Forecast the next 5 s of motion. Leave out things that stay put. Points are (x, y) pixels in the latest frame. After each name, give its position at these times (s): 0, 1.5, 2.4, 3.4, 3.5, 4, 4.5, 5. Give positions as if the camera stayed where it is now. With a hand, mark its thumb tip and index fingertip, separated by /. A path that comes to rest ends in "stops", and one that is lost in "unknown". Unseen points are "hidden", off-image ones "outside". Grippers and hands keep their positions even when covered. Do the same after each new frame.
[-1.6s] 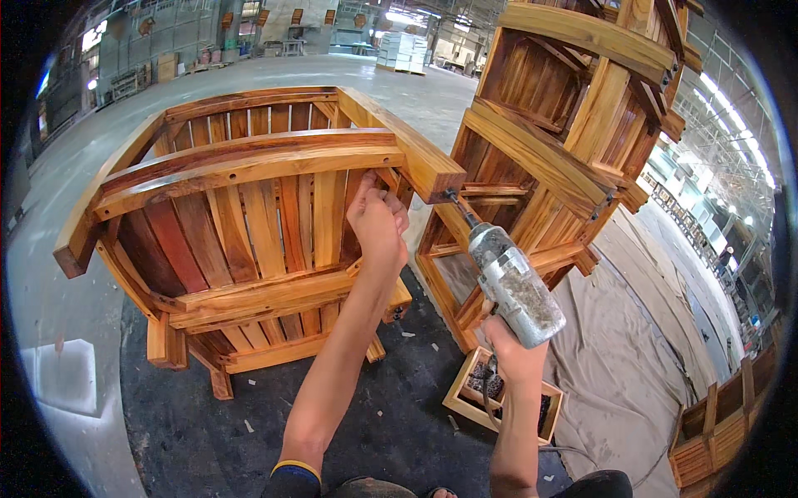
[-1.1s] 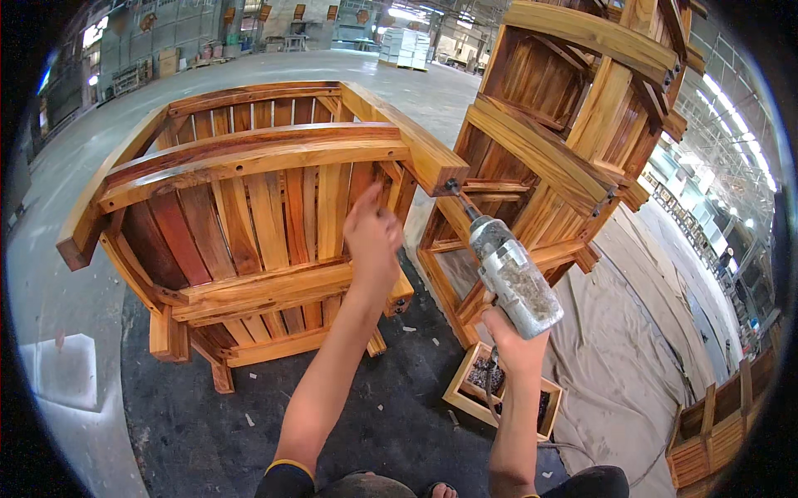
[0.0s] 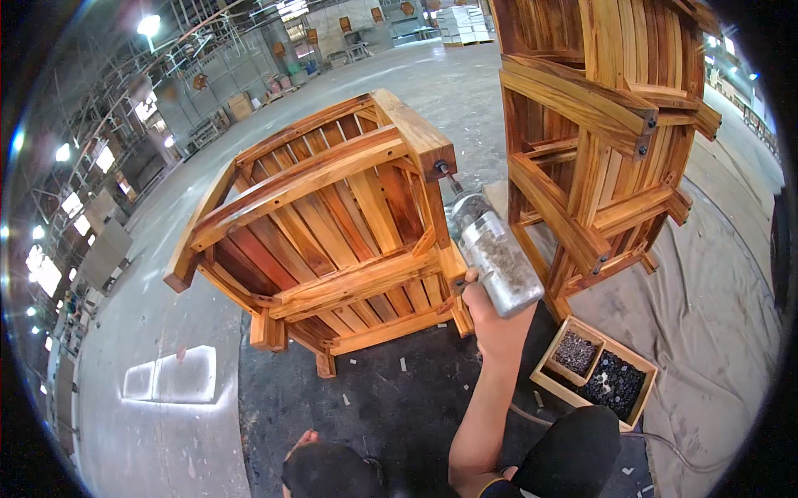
silver pneumatic screwdriver: (494, 253) (540, 238) (444, 370) (327, 405) (325, 404) (342, 398) (343, 400) (352, 397)
left hand: (310, 442)/(315, 434) (361, 418)/(361, 431) (301, 388)/(308, 397) (286, 374)/(295, 372) (311, 409)/(318, 405) (332, 396)/(337, 395) (353, 363)/(353, 365) (351, 368)/(351, 369)
right hand: (466, 283)/(485, 263) (514, 286)/(521, 247) (416, 382)/(435, 358) (318, 411)/(326, 407) (313, 411)/(321, 406) (329, 410)/(332, 404) (331, 411)/(336, 405) (340, 408)/(346, 400)

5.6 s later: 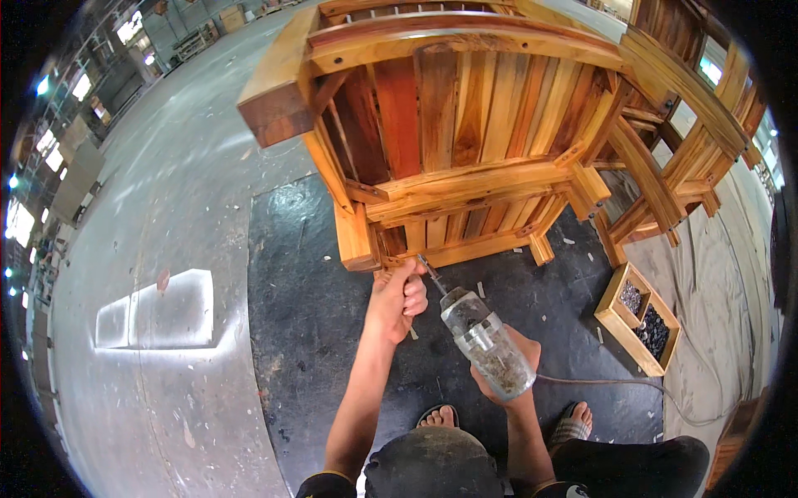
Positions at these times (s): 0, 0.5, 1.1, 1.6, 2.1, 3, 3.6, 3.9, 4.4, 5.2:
silver pneumatic screwdriver: (485, 342) (467, 342) (477, 335) (491, 341) (501, 353) (496, 358) (493, 356) (494, 355) (493, 357) (432, 339)
left hand: (409, 260)/(418, 274) (398, 208)/(421, 225) (429, 194)/(456, 202) (397, 388)/(406, 394) (410, 196)/(431, 194) (439, 178)/(454, 222) (432, 177)/(444, 221) (434, 182)/(443, 222) (426, 195)/(436, 229) (338, 173)/(377, 195)
right hand: (473, 357)/(482, 344) (473, 346)/(483, 316) (493, 327)/(503, 303) (502, 330)/(514, 307) (506, 342)/(519, 320) (498, 350)/(513, 326) (496, 351)/(510, 325) (496, 352)/(510, 325) (491, 350)/(504, 330) (446, 346)/(454, 303)

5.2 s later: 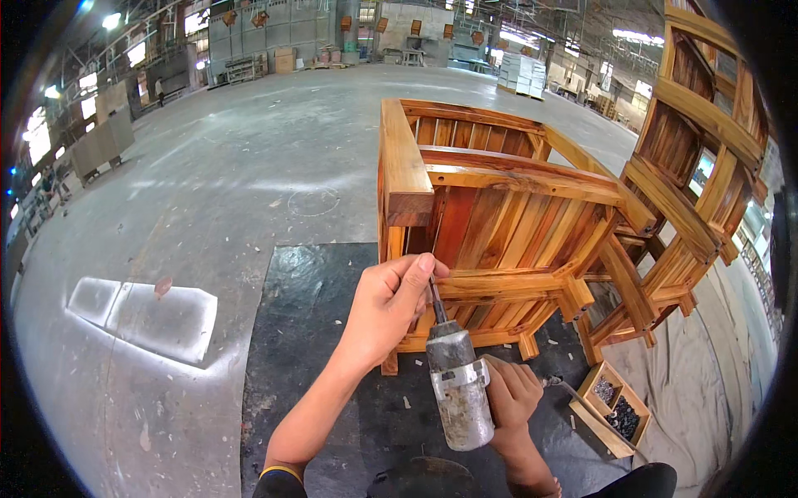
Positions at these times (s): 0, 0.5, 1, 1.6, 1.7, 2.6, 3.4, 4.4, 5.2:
silver pneumatic screwdriver: (459, 385) (452, 353) (461, 347) (468, 341) (470, 340) (454, 331) (478, 370) (432, 407) (404, 420)
round black foot pad: hidden (419, 227) (403, 205) stops
left hand: (431, 259)/(445, 279) (404, 237)/(421, 244) (381, 243)/(401, 238) (392, 236)/(389, 210) (392, 235)/(390, 209) (391, 233)/(385, 209) (352, 444)/(361, 444) (362, 415)/(373, 413) (375, 345)/(382, 348)
right hand: (468, 391)/(479, 360) (455, 367)/(475, 333) (458, 369)/(480, 332) (464, 367)/(485, 342) (465, 367)/(485, 342) (454, 359)/(479, 338) (467, 397)/(484, 372) (429, 429)/(434, 418) (415, 426)/(417, 408)

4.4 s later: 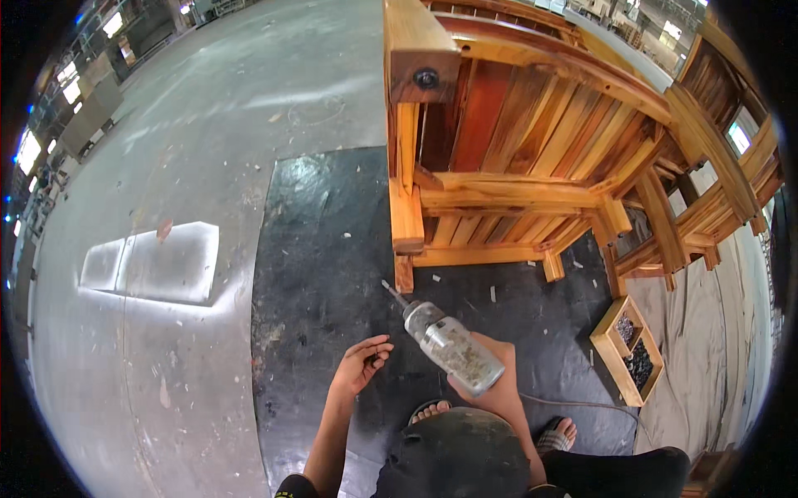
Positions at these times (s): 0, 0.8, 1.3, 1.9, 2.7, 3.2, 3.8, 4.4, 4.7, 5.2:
silver pneumatic screwdriver: (451, 346) (418, 357) (409, 368) (437, 366) (442, 370) (432, 377) (426, 379) (424, 379) (421, 377) (410, 354)
round black foot pad: hidden hidden hidden hidden (400, 292) (381, 277) (406, 283) (406, 276) (405, 272) (405, 267)
left hand: (373, 345)/(385, 342) (385, 267)/(393, 269) (392, 287)/(402, 288) (426, 283)/(424, 284) (404, 280)/(410, 279) (378, 265)/(391, 269) (406, 270)/(412, 284) (414, 290)/(411, 301) (413, 292)/(411, 303) (401, 265)/(412, 277)
right hand: (448, 373)/(454, 360) (431, 364)/(434, 344) (431, 366)/(425, 348) (456, 363)/(454, 349) (459, 367)/(460, 353) (451, 378)/(452, 359) (447, 377)/(443, 360) (442, 377)/(439, 361) (440, 377)/(437, 359) (433, 359)/(429, 339)

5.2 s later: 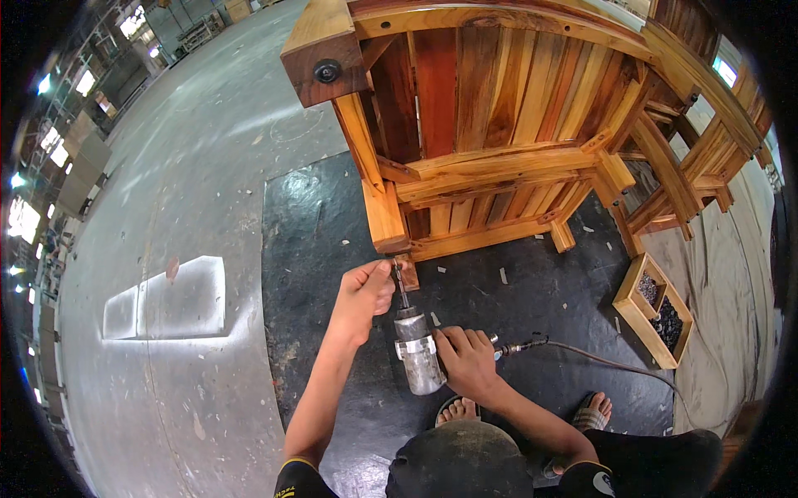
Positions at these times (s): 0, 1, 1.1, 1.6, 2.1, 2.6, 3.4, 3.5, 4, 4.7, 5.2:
silver pneumatic screwdriver: (418, 351) (414, 343) (416, 344) (413, 346) (418, 345) (418, 340) (413, 337) (415, 336) (419, 358) (426, 387) (426, 380)
round black foot pad: (395, 263) (391, 253) (390, 246) stops
left hand: (389, 262)/(405, 272) (378, 253)/(396, 262) (376, 282)/(385, 281) (337, 167)/(345, 163) (351, 154)/(368, 165) (353, 157)/(368, 160) (352, 161)/(366, 162) (340, 174)/(356, 174) (374, 390)/(383, 390) (382, 353)/(392, 347) (407, 313)/(409, 326)
right hand: (443, 353)/(436, 333) (435, 351)/(432, 325) (437, 351)/(435, 326) (430, 358)/(431, 332) (432, 359)/(435, 337) (429, 356)/(433, 334) (428, 349)/(432, 328) (429, 348)/(433, 327) (430, 379)/(434, 356) (452, 397)/(441, 377) (454, 385)/(443, 369)

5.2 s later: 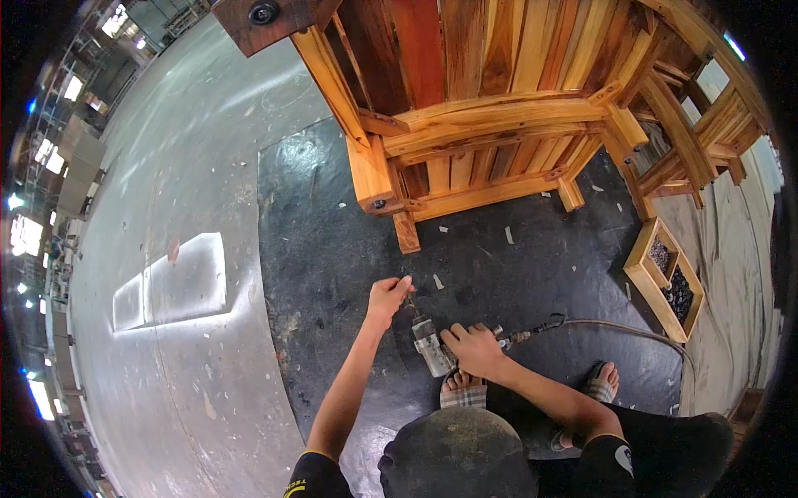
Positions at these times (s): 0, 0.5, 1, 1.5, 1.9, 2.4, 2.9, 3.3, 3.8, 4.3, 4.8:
silver pneumatic screwdriver: (431, 347) (433, 338) (437, 332) (436, 340) (434, 340) (433, 342) (432, 342) (430, 342) (426, 324) (427, 311) (427, 311)
left hand: (410, 277)/(413, 290) (415, 271)/(419, 285) (393, 306)/(403, 304) (388, 272)/(405, 279) (391, 263)/(405, 277) (400, 262)/(407, 276) (408, 268)/(410, 279) (407, 268)/(407, 281) (418, 261)/(414, 275) (419, 252)/(412, 262) (419, 250)/(411, 263)
right hand: (460, 352)/(449, 335) (462, 344)/(450, 326) (466, 336)/(453, 322) (468, 342)/(453, 327) (466, 343)/(452, 328) (463, 344)/(449, 328) (464, 345)/(448, 329) (461, 346)/(446, 330) (452, 331)/(440, 315) (450, 314)/(443, 302) (450, 316)/(442, 302)

